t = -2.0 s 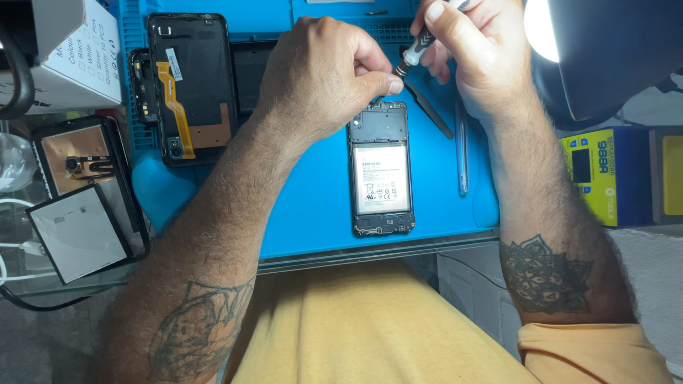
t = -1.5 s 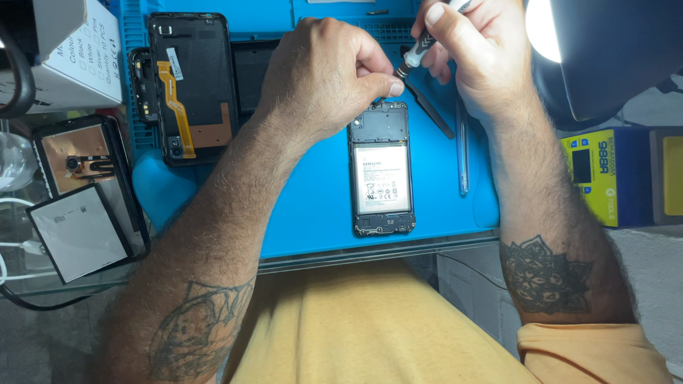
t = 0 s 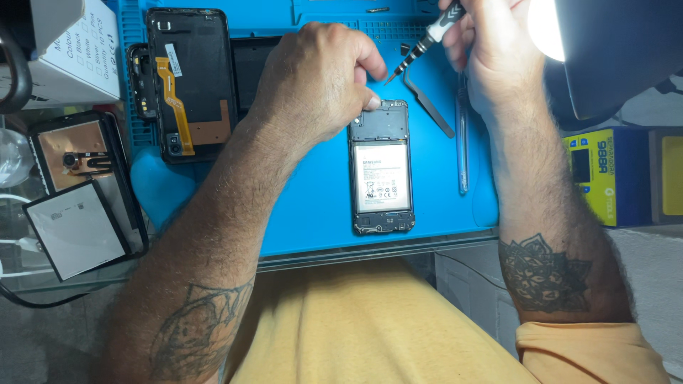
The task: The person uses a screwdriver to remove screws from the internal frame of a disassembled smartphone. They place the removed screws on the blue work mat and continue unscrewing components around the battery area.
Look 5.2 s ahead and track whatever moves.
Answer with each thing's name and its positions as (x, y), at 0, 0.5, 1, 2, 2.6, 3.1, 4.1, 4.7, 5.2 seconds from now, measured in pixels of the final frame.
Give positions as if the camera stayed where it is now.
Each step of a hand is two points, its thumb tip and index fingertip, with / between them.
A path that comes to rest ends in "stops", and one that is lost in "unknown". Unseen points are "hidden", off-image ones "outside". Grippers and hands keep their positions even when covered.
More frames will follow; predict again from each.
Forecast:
grey and white precision screwdriver: (445, 21) (429, 2) outside (428, 26) (418, 32) (416, 31) (401, 38) stops
left hand: (382, 106)/(380, 80) outside/(278, 2) outside (371, 33)/(362, 22) (399, 68)/(378, 78) (400, 75)/(364, 83) (388, 69)/(372, 80) stops
right hand: outside/(445, 14) outside/(447, 15) outside (449, 1)/(431, 24) (434, 3)/(432, 39) (433, 7)/(436, 47) (408, 22)/(410, 47) (405, 27)/(407, 52) (402, 26)/(407, 49)

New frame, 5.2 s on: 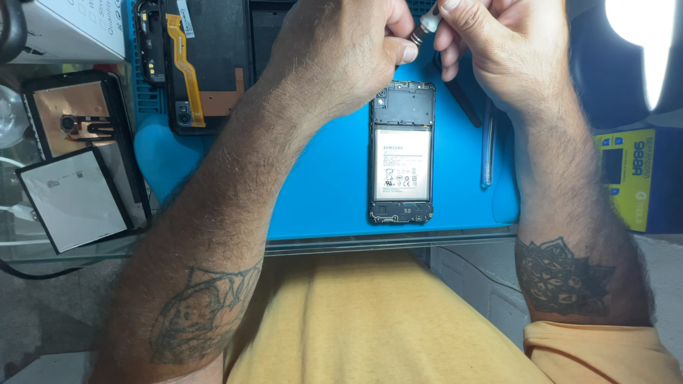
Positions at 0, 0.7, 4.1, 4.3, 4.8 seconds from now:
grey and white precision screwdriver: (433, 15) (434, 15) (497, 76) (491, 103) (480, 101)
left hand: (416, 51)/(399, 57) (369, 66)/(372, 79) (412, 25)/outside (411, 78)/(399, 39) (408, 103)/(411, 60)
right hand: outside/(442, 26) (441, 1)/(438, 24) (505, 72)/(490, 74) (498, 103)/(487, 102) (486, 99)/(481, 98)

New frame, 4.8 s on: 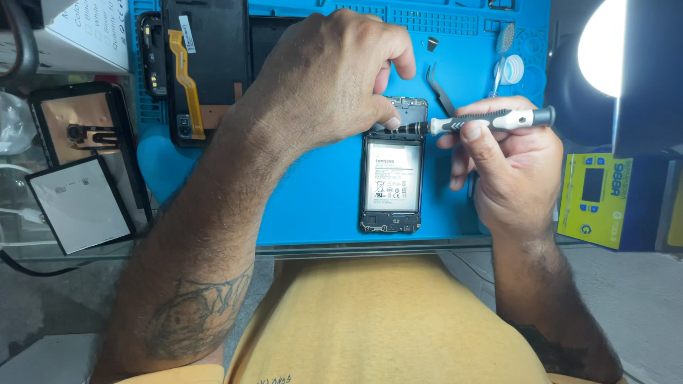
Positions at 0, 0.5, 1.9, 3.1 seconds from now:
left hand: (399, 122)/(402, 82) (395, 127)/(397, 82) (392, 127)/(395, 87) (373, 135)/(378, 109)

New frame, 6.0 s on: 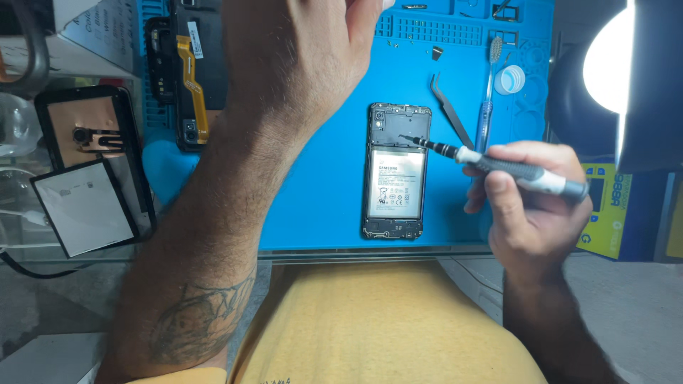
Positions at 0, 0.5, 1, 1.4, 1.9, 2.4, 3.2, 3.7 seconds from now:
grey and white precision screwdriver: (492, 165) (486, 183) (480, 183) (478, 183) (477, 183) (528, 196) (532, 216) (452, 233)
left hand: outside (413, 34)/(392, 5) (414, 38)/(392, 22) (413, 44)/(388, 32) (412, 125)/(415, 80) (405, 131)/(416, 91) (414, 97)/(386, 94) (419, 101)/(364, 89)
right hand: (498, 177)/(500, 161) (481, 199)/(491, 179) (473, 196)/(484, 181) (471, 197)/(481, 180) (470, 195)/(479, 180) (541, 210)/(542, 192) (498, 223)/(495, 256) (415, 243)/(430, 204)

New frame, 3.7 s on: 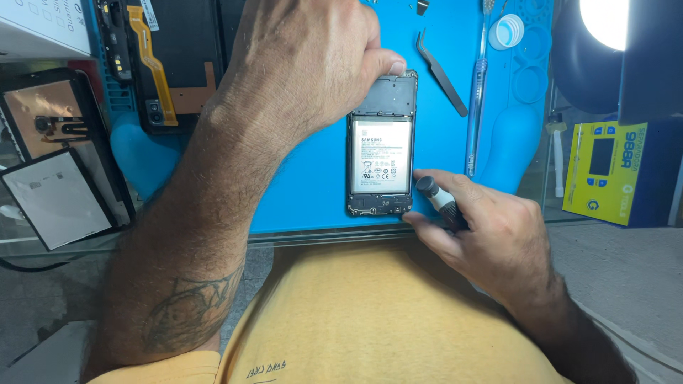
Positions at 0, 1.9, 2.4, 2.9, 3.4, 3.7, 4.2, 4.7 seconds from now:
grey and white precision screwdriver: (448, 210) outside outside outside outside outside outside outside
opened smartphone with white battery: (382, 143) (352, 132) stops
right hand: (409, 222)/(424, 180) (380, 8)/(389, 15) unknown

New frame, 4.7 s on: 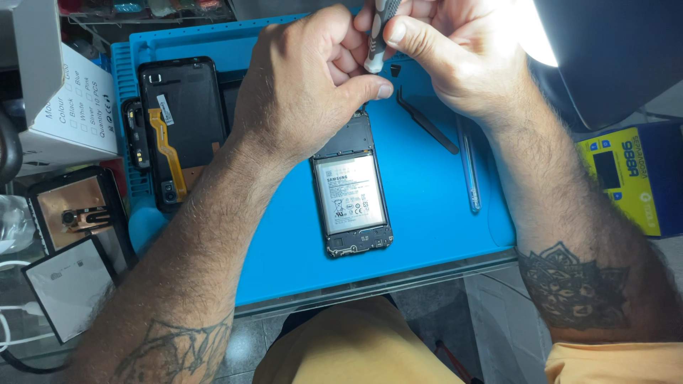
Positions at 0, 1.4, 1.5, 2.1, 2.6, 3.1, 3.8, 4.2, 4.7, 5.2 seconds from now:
grey and white precision screwdriver: (380, 28) (380, 28) (377, 32) (392, 22) (376, 36) (378, 39) (372, 35) (367, 56) (393, 30) (392, 26)
left hand: (392, 95)/(362, 70) (390, 88)/(370, 85) (392, 88)/(366, 85) (406, 86)/(380, 75) (402, 90)/(372, 76) (409, 85)/(370, 76) (381, 92)/(353, 85) (388, 101)/(373, 88) (396, 77)/(371, 74) (405, 71)/(395, 49)
right hand: (388, 33)/(384, 40) (386, 51)/(364, 26) (377, 63)/(372, 33) (393, 49)/(397, 19) (374, 56)/(381, 22) (370, 65)/(386, 36) (368, 60)/(377, 38) (372, 96)/(373, 79) (397, 49)/(381, 21) (398, 33)/(400, 37)

